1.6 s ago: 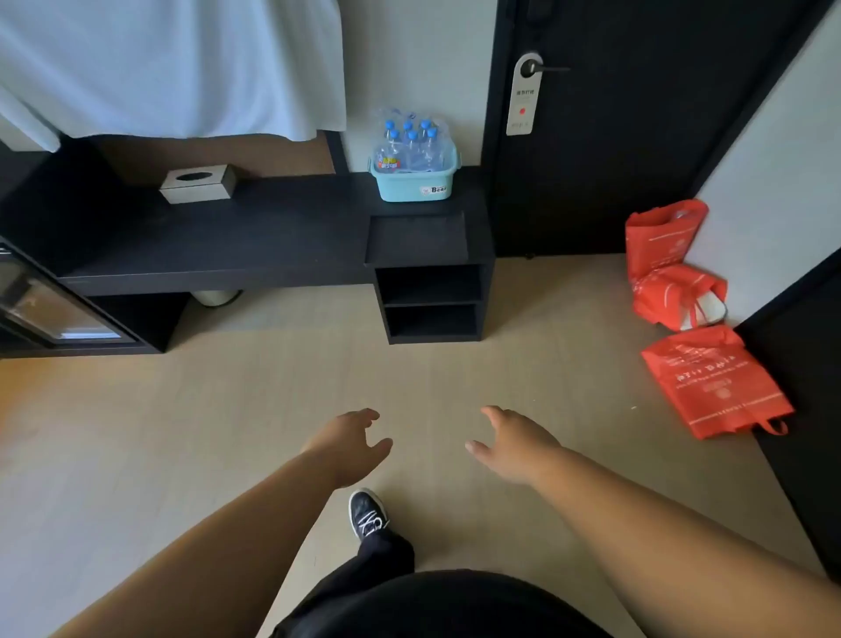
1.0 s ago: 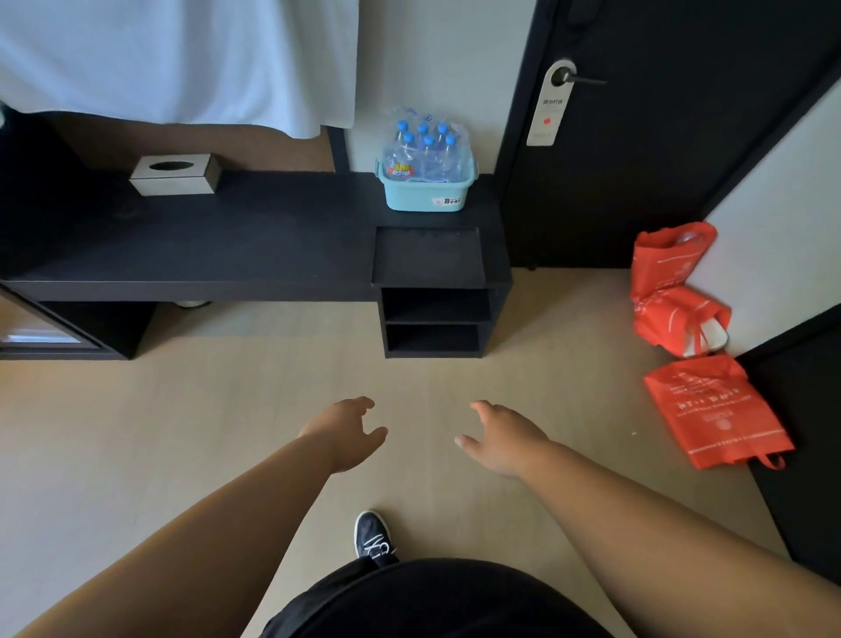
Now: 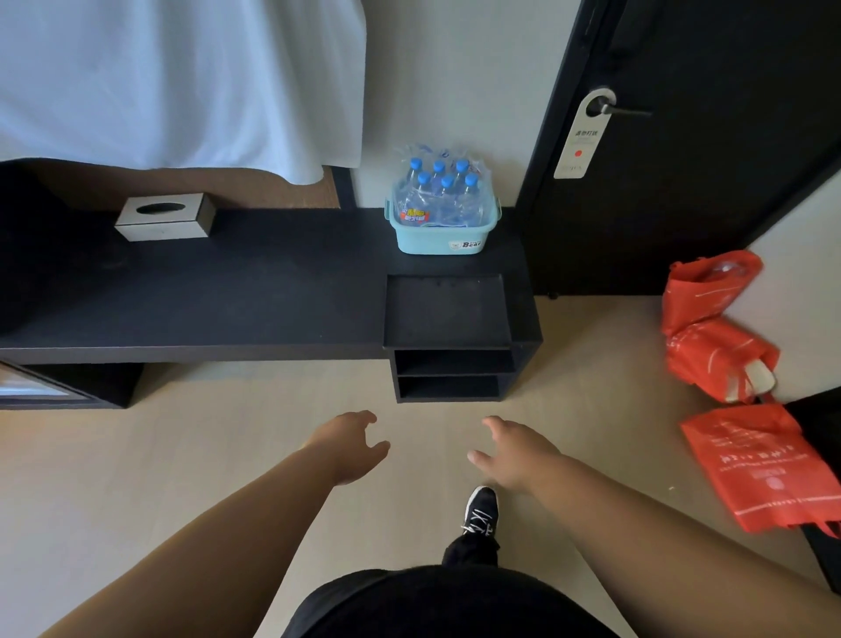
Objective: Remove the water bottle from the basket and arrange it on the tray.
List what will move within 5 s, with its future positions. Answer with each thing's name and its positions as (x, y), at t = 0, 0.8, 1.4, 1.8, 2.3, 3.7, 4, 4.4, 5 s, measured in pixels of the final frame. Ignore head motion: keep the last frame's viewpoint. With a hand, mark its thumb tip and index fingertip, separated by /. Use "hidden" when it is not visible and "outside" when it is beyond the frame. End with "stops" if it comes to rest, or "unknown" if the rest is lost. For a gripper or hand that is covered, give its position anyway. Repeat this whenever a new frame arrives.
blue-capped water bottle: (419, 204) (419, 204) (419, 204) (419, 204) (419, 204) (423, 197) (423, 173) (423, 132) (419, 199)
blue-capped water bottle: (443, 207) (443, 207) (443, 207) (443, 207) (443, 207) (445, 200) (446, 183) (449, 142) (442, 194)
left hand: (387, 440)/(372, 416) (439, 342)/(419, 332) (415, 291)/(399, 284) (377, 247)/(365, 241) (389, 235)/(379, 232) (423, 186)/(423, 183) (423, 165)/(425, 164) (428, 125)/(426, 119) (424, 193)/(418, 193)
right hand: (470, 449)/(487, 414) (513, 338)/(519, 317) (488, 297)/(497, 281) (446, 247)/(459, 238) (451, 243)/(464, 238) (444, 187)/(449, 188) (443, 172)/(447, 171) (447, 133)/(451, 130) (435, 187)/(442, 184)

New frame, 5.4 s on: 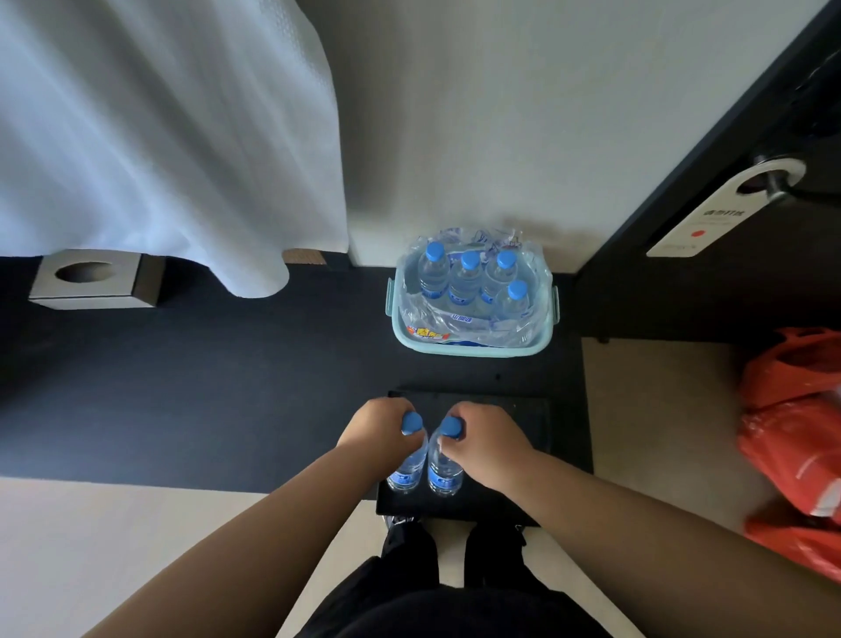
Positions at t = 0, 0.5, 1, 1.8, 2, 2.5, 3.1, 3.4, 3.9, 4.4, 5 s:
blue-capped water bottle: (447, 462) (433, 455) (430, 451) (436, 460) stops
blue-capped water bottle: (434, 274) (434, 274) (434, 274) (434, 274) (434, 274) (434, 271) (433, 290) (441, 280) (459, 300) (469, 422) (465, 475)
blue-capped water bottle: (465, 283) (465, 283) (465, 283) (465, 283) (465, 283) (467, 279) (468, 296) (477, 288) (506, 311) (506, 417) (501, 480)
left hand: (417, 434)/(413, 429) (416, 397)/(402, 399) (405, 391)/(394, 398) (408, 342)/(395, 349) (420, 297)/(406, 295) (436, 260)/(427, 238) (432, 276)/(432, 266) (450, 267)/(441, 256) (474, 286)/(462, 271) (483, 409)/(473, 406) (474, 426)/(463, 423)
right hand: (441, 439)/(447, 430) (436, 407)/(446, 421) (432, 394)/(443, 409) (450, 357)/(461, 355) (463, 310)/(471, 313) (465, 274)/(476, 251) (469, 283)/(469, 273) (474, 274)/(478, 263) (491, 295)/(510, 277) (498, 405)/(505, 396) (492, 429)/(500, 435)

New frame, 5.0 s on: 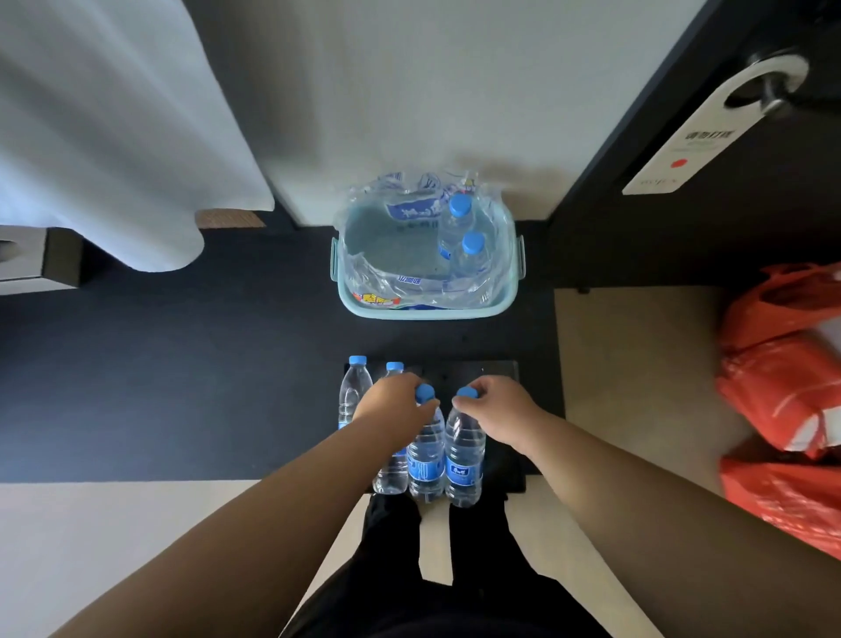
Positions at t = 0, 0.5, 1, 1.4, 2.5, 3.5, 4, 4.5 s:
blue-capped water bottle: (426, 450) (426, 428) (444, 431) stops
blue-capped water bottle: (464, 453) (460, 428) (484, 439) stops
blue-capped water bottle: (455, 229) (455, 229) (455, 229) (455, 229) (446, 237) (424, 322) (427, 450) (419, 427)
blue-capped water bottle: (468, 262) (468, 262) (468, 262) (468, 262) (471, 263) (503, 320) (479, 452) (472, 441)
left hand: (432, 397)/(420, 396) (427, 371)/(412, 381) (421, 387)/(411, 393) (420, 295)/(410, 286) (447, 227)/(452, 213) (440, 289)/(425, 268) (428, 409)/(422, 411) (424, 365)/(416, 372)
right hand: (452, 399)/(461, 405) (449, 371)/(462, 376) (456, 391)/(475, 388) (468, 293)/(483, 292) (465, 250)/(476, 241) (479, 277)/(500, 258) (460, 407)/(474, 410) (448, 388)/(460, 396)

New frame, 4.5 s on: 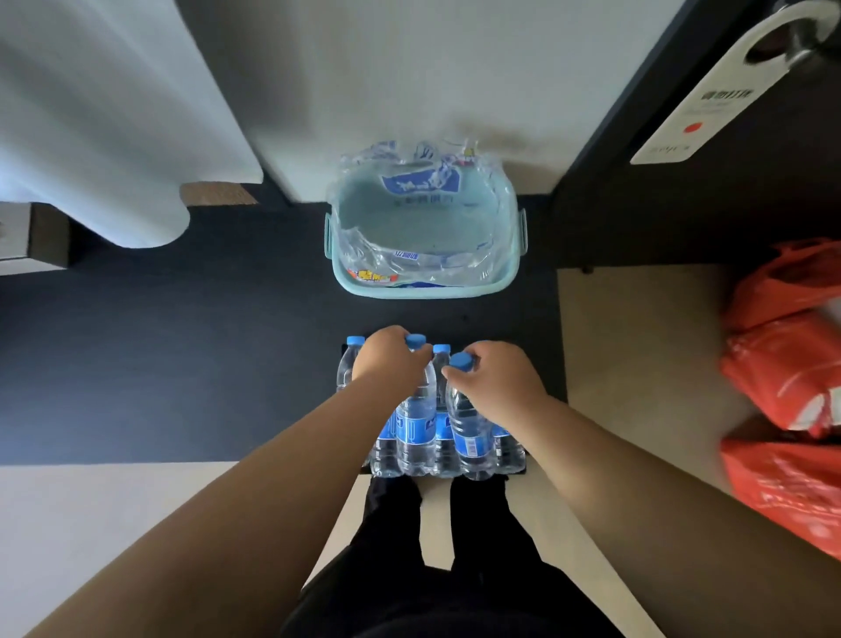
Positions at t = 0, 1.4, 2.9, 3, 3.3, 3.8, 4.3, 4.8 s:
blue-capped water bottle: (506, 431) (506, 431) (497, 406) (497, 405) (495, 403) (493, 400) stops
blue-capped water bottle: (470, 420) outside stops
left hand: (423, 344)/(414, 352) (369, 407)/(348, 404) (373, 385)/(339, 405) (373, 384)/(337, 403) (375, 381)/(345, 399) (368, 389)/(331, 402) (372, 402)/(325, 402) (355, 425)/(335, 411)
right hand: (447, 367)/(460, 375) (507, 389)/(529, 391) (510, 365)/(524, 396) (512, 367)/(523, 396) (501, 360)/(522, 390) (475, 367)/(512, 386) (472, 388)/(513, 382) (474, 404)/(511, 389)

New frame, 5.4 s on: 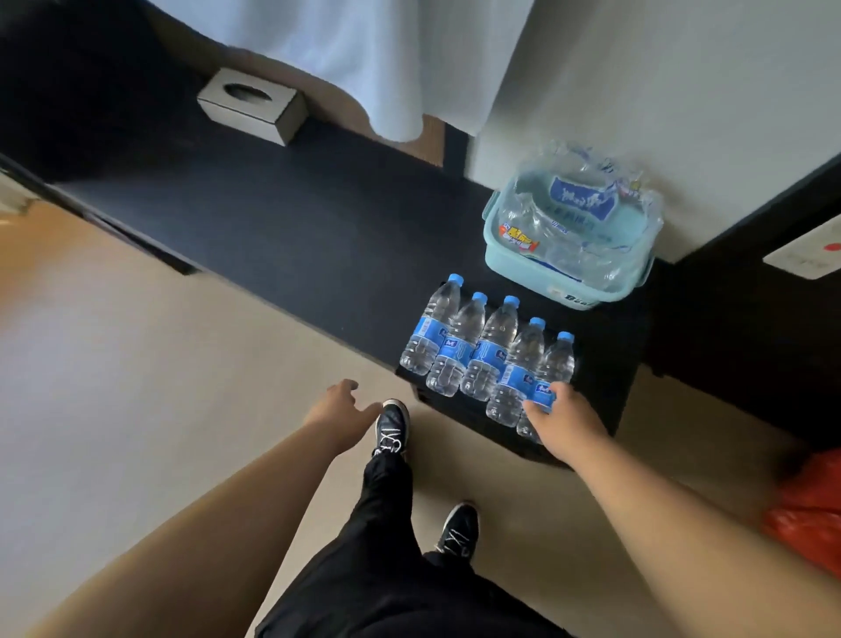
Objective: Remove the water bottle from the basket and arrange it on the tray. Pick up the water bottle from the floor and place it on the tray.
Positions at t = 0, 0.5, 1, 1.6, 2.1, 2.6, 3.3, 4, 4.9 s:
left hand: (380, 403)/(354, 386) (261, 535)/(233, 527) outside outside outside outside outside outside outside
right hand: (524, 401)/(547, 391) (416, 443)/(437, 409) (200, 601)/(220, 538) outside outside outside outside outside outside

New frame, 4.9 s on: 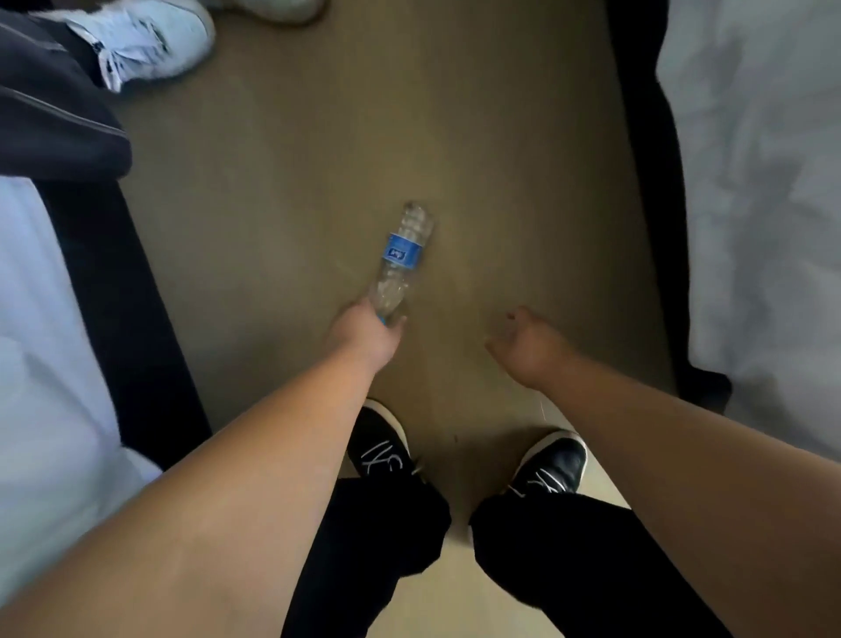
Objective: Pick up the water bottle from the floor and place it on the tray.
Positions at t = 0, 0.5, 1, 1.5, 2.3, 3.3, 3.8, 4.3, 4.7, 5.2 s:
blue-capped water bottle: (401, 259) (398, 247) (407, 324) hidden hidden hidden hidden hidden hidden hidden
left hand: (405, 318)/(377, 312) (399, 289)/(374, 283) (405, 357)/(371, 355) unknown
right hand: (484, 340)/(510, 320) (478, 297)/(502, 280) (522, 378)/(553, 331) unknown

